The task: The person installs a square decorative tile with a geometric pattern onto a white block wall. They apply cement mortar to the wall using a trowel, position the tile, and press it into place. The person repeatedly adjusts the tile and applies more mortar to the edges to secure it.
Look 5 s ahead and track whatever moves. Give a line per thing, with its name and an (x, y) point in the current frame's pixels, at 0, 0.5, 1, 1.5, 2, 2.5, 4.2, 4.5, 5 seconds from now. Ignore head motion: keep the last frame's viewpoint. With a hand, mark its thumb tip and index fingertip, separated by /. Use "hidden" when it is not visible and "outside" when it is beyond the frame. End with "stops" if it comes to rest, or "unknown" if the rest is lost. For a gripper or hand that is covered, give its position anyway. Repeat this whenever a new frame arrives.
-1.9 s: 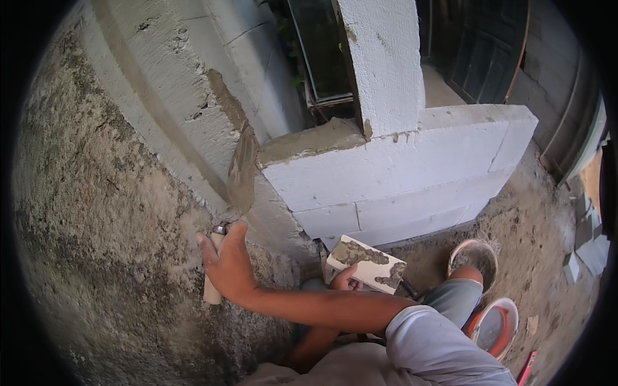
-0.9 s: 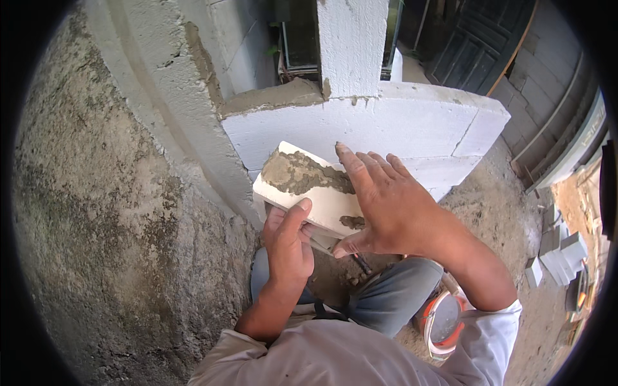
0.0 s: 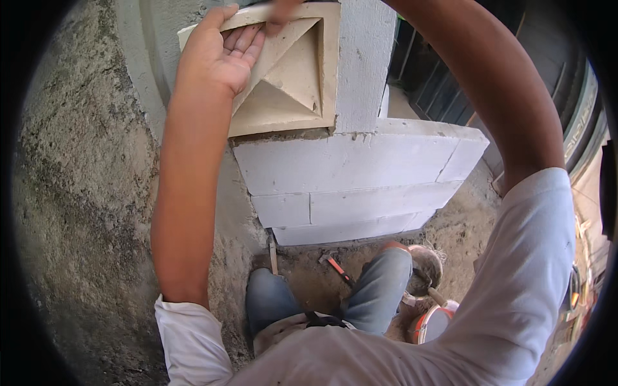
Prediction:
cream square geometric tile: (270, 72) (277, 75) (278, 82) (279, 82) (291, 82) (282, 86) (291, 86) (293, 86) (281, 88)
left hand: (235, 6)/(235, 17) (237, 15)/(246, 18) (241, 29)/(248, 32) (247, 32)/(254, 33) (260, 36)/(262, 42) (263, 35)/(262, 42) (244, 142)/(236, 138) (239, 145)/(232, 144) (245, 144)/(238, 141)
right hand: (279, 35)/outside (281, 42)/outside (285, 55)/(261, 17) (287, 58)/(265, 9) (295, 57)/(273, 23) (293, 56)/(274, 21) (296, 59)/(284, 19) (291, 51)/outside (304, 59)/(287, 11)

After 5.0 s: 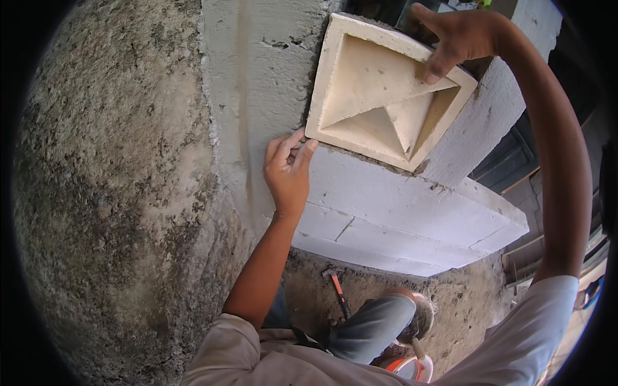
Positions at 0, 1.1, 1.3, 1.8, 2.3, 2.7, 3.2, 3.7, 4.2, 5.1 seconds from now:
cream square geometric tile: (384, 98) (374, 98) (376, 99) (367, 95) (358, 92) (360, 94) (363, 92) (378, 96) (375, 112) (383, 100)
left hand: (313, 140)/(304, 133) (305, 140)/(296, 131) (306, 142)/(297, 132) (304, 138)/(291, 131) (299, 136)/(285, 129) (298, 135)/(282, 128) (297, 134)/(284, 127) (310, 136)/(298, 129) (312, 139)/(304, 136) (313, 143)/(305, 139)
right hand: (430, 83)/(418, 14) (419, 80)/(400, 4) (424, 83)/(407, 5) (400, 62)/(391, 8) (365, 56)/(358, 29) (373, 46)/(370, 28) (373, 52)/(382, 19) (382, 61)/(394, 11) (379, 57)/(390, 9) (389, 65)/(385, 9)

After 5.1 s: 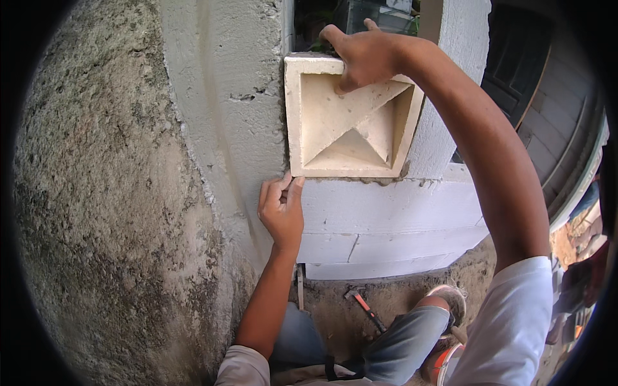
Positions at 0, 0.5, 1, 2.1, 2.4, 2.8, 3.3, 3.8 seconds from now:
cream square geometric tile: (352, 121) (350, 120) (337, 118) (340, 116) (330, 117) (324, 122) (327, 117) (317, 118)
left hand: (301, 178)/(293, 176) (301, 179)/(293, 175) (291, 179)/(283, 174) (280, 174)/(271, 171) (275, 170)/(265, 170) (270, 171)/(264, 173) (273, 171)/(267, 175) (301, 123)/(281, 99)
right hand: (348, 87)/(331, 35) (342, 88)/(324, 27) (446, 139)/(457, 133) (419, 72)/(416, 68) (397, 53)/(384, 45) (390, 60)/(372, 46) (395, 72)/(387, 61) (346, 290)/(343, 286)

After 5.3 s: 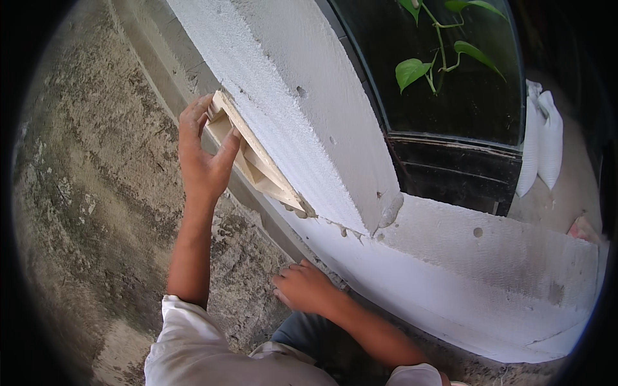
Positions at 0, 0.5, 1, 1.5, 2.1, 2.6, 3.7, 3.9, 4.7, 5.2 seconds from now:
cream square geometric tile: (251, 154) (254, 155) (254, 155) (245, 154) (295, 140) (288, 140) (283, 143) stops
left hand: (233, 131)/(210, 98) (234, 132)/(210, 98) (231, 129)/(213, 98) (212, 125)/(202, 105) (246, 152)/(240, 139) (252, 150)/(244, 138) (133, 337)/(137, 328) (181, 288)/(174, 282) (315, 313)/(322, 304) (315, 313)/(322, 305)
right hand: (282, 292)/(281, 284) (281, 293)/(284, 285) (285, 289)/(285, 280) (272, 283)/(275, 278) (266, 166)/(268, 149) (297, 156)/(312, 152) (317, 258)/(336, 246) (326, 235)/(346, 226) (318, 218)/(346, 206) (287, 212)/(303, 198)

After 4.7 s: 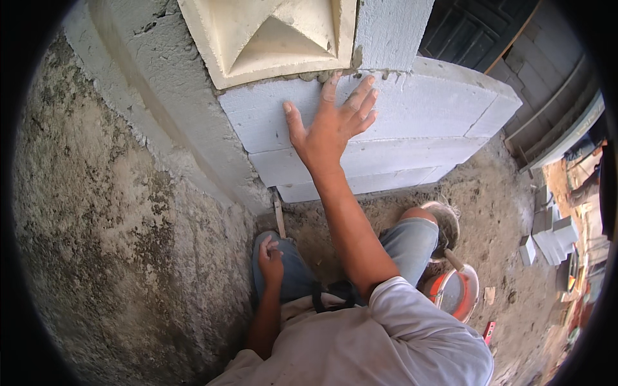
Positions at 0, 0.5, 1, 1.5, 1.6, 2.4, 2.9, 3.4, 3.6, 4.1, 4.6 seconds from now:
right hand: (286, 107)/(335, 76) (237, 123)/(279, 84) (203, 156)/(221, 108) (343, 8)/outside outside outside outside outside outside outside outside

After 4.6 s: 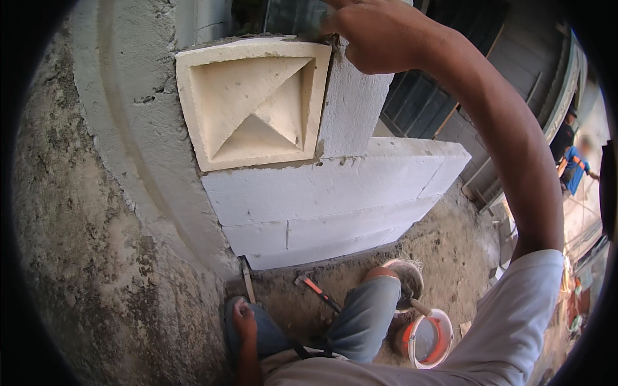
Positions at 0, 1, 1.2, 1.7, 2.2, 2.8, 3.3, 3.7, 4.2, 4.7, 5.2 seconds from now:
left hand: (245, 305)/(242, 299) (251, 305)/(247, 299) (251, 306)/(246, 300) (246, 307)/(242, 300) (242, 307)/(239, 299) (244, 308)/(240, 300) (243, 307)/(240, 301) (242, 314)/(240, 308) (235, 313)/(233, 306) (238, 307)/(236, 301) (247, 308)/(244, 302)
right hand: (361, 45)/(331, 29) (359, 63)/(336, 36) (359, 69)/(336, 41) (375, 53)/(343, 41) (334, 112)/(345, 51) (304, 116)/(335, 70) (328, 99)/(338, 63) (330, 170)/(333, 139) (435, 202)/(453, 171) (455, 184)/(452, 159) (460, 192)/(457, 171)

